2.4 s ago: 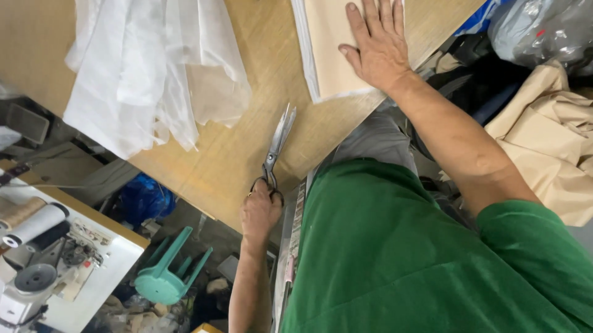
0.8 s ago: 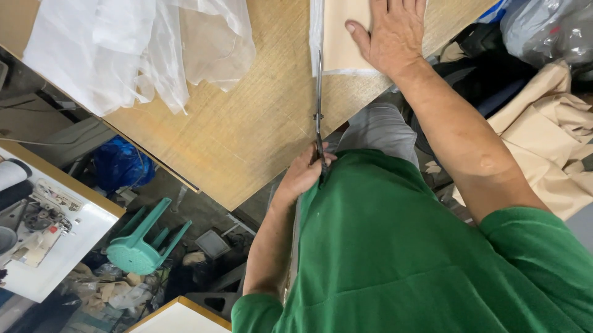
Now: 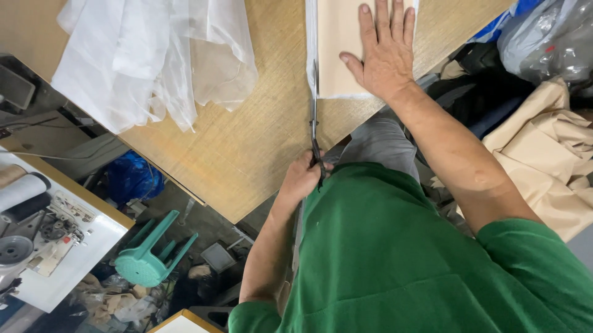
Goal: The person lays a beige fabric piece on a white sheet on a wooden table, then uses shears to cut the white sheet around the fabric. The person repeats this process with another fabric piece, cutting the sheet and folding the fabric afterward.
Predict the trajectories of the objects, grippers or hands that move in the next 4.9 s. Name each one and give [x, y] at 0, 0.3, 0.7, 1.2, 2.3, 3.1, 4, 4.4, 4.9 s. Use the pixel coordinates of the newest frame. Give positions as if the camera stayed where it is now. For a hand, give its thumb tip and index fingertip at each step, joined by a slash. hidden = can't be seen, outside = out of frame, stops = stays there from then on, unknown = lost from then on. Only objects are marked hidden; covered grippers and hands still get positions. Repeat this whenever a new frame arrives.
metal shears with black handles: [314, 128] [315, 119] [315, 104] [316, 84] [309, 41] [300, 5] [247, 35] [248, 46] [248, 46]
beige fabric rectangle with white backing: [350, 42] [350, 42] [350, 42] [350, 42] [350, 42] [350, 42] outside outside outside
left hand: [323, 163]/[325, 154] [322, 155]/[328, 148] [324, 143]/[329, 136] [332, 126]/[332, 122] [322, 78]/[323, 78] [316, 43]/[315, 41] [269, 78]/[252, 74] [303, 88]/[293, 81] outside
right hand: [340, 54]/[364, 5] [339, 57]/[363, 7] [340, 67]/[361, 17] [339, 76]/[359, 27] [341, 82]/[359, 33] [342, 84]/[359, 35] [441, 58]/[456, 59] [445, 53]/[445, 49] outside

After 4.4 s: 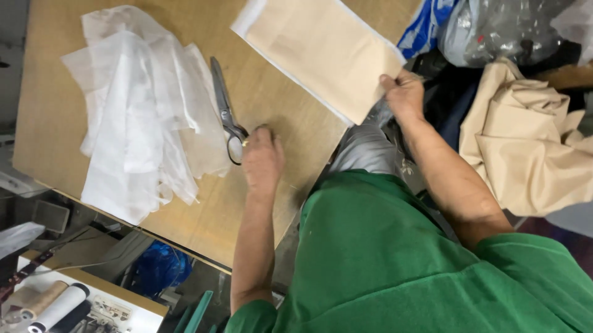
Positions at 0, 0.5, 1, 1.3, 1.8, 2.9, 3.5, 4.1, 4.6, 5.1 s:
metal shears with black handles: [227, 117] [227, 117] [227, 117] [227, 117] [227, 117] [227, 117] [227, 117] [227, 117] [224, 117] [266, 76]
beige fabric rectangle with white backing: [320, 51] [332, 19] outside outside outside outside outside hidden hidden hidden
left hand: [275, 138]/[265, 135] [270, 54]/[241, 41] outside outside [338, 31]/[316, 1] outside outside outside [251, 86]/[226, 85] [275, 82]/[260, 74]
right hand: [382, 74]/[381, 71] [396, 2]/outside outside outside outside outside outside outside outside outside

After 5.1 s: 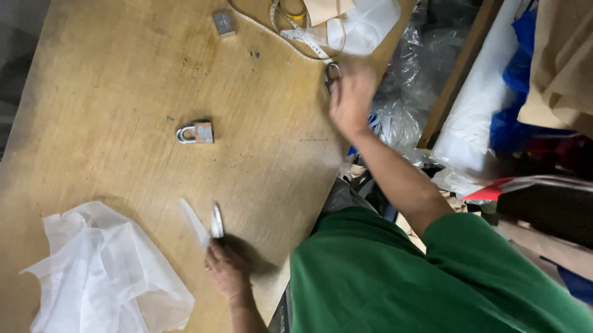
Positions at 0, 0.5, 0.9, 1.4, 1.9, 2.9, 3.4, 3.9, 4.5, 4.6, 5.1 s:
metal shears with black handles: [218, 231] [250, 161] stops
large sheer white sheet: [104, 273] [104, 273] [104, 273] [104, 273] [104, 273] [104, 273] [104, 273] [113, 287] [160, 267] [168, 268] [164, 255]
long narrow beige fabric piece: [327, 9] [327, 9] [327, 9] outside [278, 12] [253, 78] stops
white offcut strip: [195, 222] [208, 157] [223, 162] [223, 162] [223, 162] [215, 196] [285, 205] hidden hidden hidden hidden
left hand: [224, 248]/[210, 240] [257, 168]/[238, 158] [251, 224]/[233, 217] [254, 224]/[234, 217] [257, 223]/[236, 216] [249, 231]/[231, 224] [180, 298]/[160, 293] [174, 291]/[141, 297] [249, 263]/[226, 260] [212, 300]/[191, 302] [211, 298]/[198, 294]
right hand: [339, 84]/[338, 75] [340, 36]/[353, 7] outside outside outside [256, 220]/[238, 201] [310, 233]/[300, 215] [277, 195]/[266, 173] [246, 247]/[226, 231] [244, 264]/[223, 239] [239, 207]/[234, 208]

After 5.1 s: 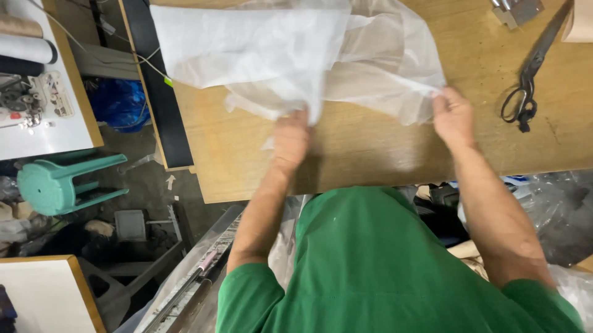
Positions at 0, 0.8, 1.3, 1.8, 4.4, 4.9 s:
large sheer white sheet: [301, 60] [311, 57] [310, 67] [311, 74] [255, 35] outside
left hand: [307, 128]/[306, 114] [328, 121]/[327, 108] [449, 93]/[443, 87] [444, 123]/[444, 91] [160, 15]/[167, 24] outside
right hand: [433, 97]/[427, 93] [458, 78]/[449, 77] [439, 126]/[457, 89] [466, 106]/[459, 103] unknown

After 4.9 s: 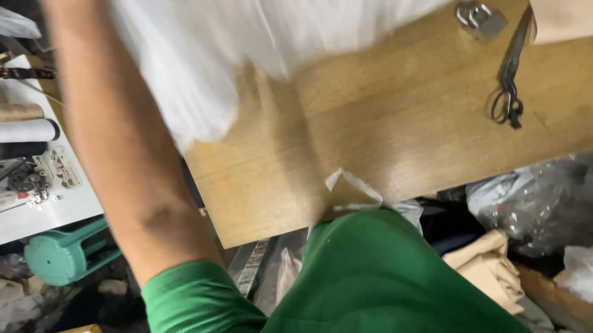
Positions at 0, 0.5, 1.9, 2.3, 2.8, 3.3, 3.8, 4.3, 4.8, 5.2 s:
large sheer white sheet: [250, 42] [355, 48] [352, 129] [322, 99] [312, 72] [333, 129] [340, 145] [347, 154] [364, 171] [347, 147]
thin frayed white offcut strip: [357, 185] [357, 185] [357, 185] [357, 185] [535, 71] [480, 96] [492, 110] [524, 125] stops
left hand: [138, 5]/[137, 12] [174, 45]/[192, 24] [345, 212]/[346, 209] [349, 203]/[336, 207] [336, 211]/[335, 212] [338, 217]/[340, 215] [329, 220]/[332, 216] [325, 222]/[327, 225] [330, 229]/[334, 236] [337, 218]/[331, 218]

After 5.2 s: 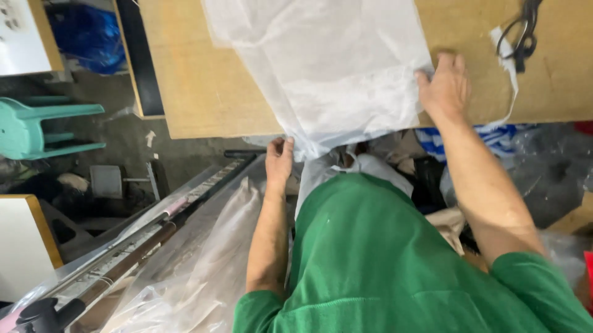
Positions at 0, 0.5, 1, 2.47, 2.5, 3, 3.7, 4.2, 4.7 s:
large sheer white sheet: [320, 65] [335, 48] [320, 4] outside outside outside stops
long narrow beige fabric piece: outside outside outside outside outside outside outside [509, 27] [399, 58]
left hand: [289, 139]/[285, 141] [304, 156]/[303, 156] [270, 151]/[263, 142] outside outside [306, 8]/outside outside outside [345, 45]/[334, 51]
right hand: [420, 72]/[440, 56] [431, 121]/[436, 125] [420, 126]/[426, 123] outside outside outside outside [551, 26]/[586, 20] [462, 32]/[456, 30]

